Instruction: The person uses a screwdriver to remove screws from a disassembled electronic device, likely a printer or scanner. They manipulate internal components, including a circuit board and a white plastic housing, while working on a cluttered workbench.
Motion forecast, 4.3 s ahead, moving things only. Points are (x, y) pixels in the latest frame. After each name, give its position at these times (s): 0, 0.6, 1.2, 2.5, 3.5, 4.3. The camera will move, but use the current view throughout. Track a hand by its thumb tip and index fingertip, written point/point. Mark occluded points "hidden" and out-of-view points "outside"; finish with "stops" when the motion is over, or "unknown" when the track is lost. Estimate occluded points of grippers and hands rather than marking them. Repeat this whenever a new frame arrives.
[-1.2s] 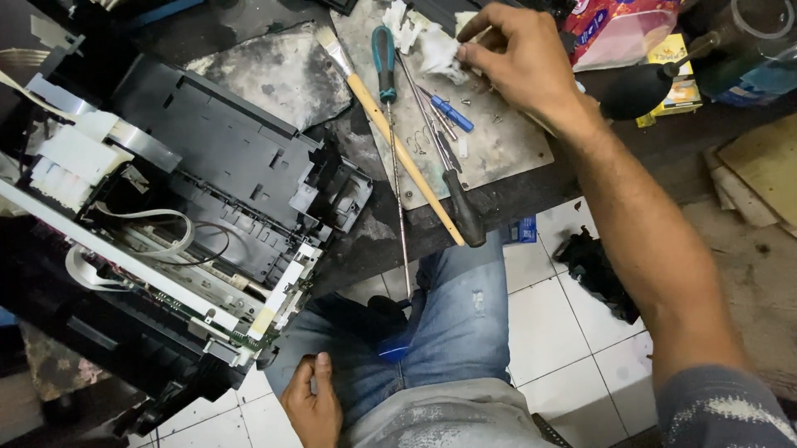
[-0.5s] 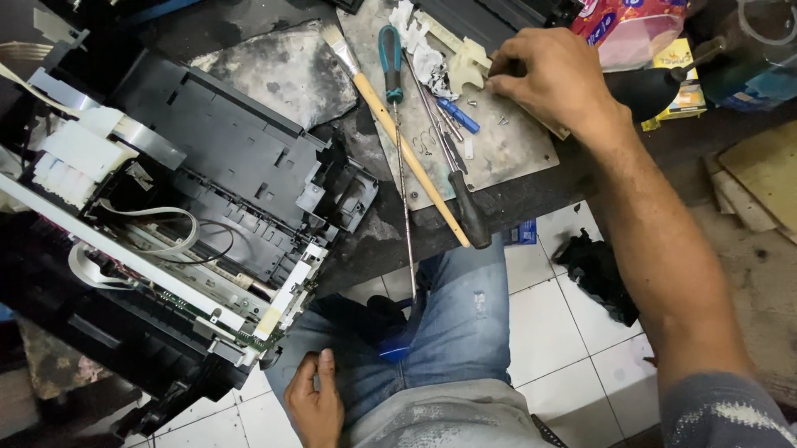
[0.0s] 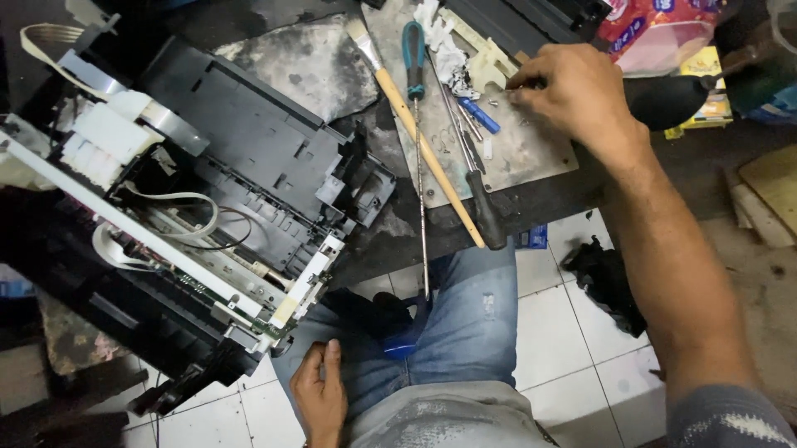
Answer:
small metal screw: (494, 102) hidden hidden hidden (559, 216) (334, 358)
left hand: (332, 346)/(334, 362) (328, 346)/(332, 363) (326, 345)/(328, 368) (326, 341)/(328, 364) (401, 397)/(408, 374) (327, 355)/(340, 350)
right hand: (510, 96)/(514, 82) (493, 116)/(500, 99) (472, 123)/(472, 108) (482, 126)/(473, 113) (556, 235)/(555, 222) (397, 350)/(399, 342)

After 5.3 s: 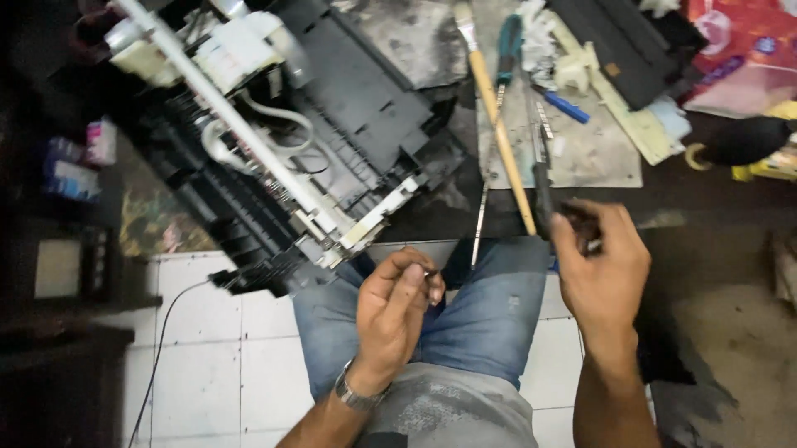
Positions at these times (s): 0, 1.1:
black-handled screwdriver: (542, 180) (593, 201)
small metal screw: (428, 273) (487, 261)
left hand: (416, 268)/(429, 270) (473, 255)/(488, 253)
right hand: (561, 218)/(569, 205) (596, 216)/(608, 209)

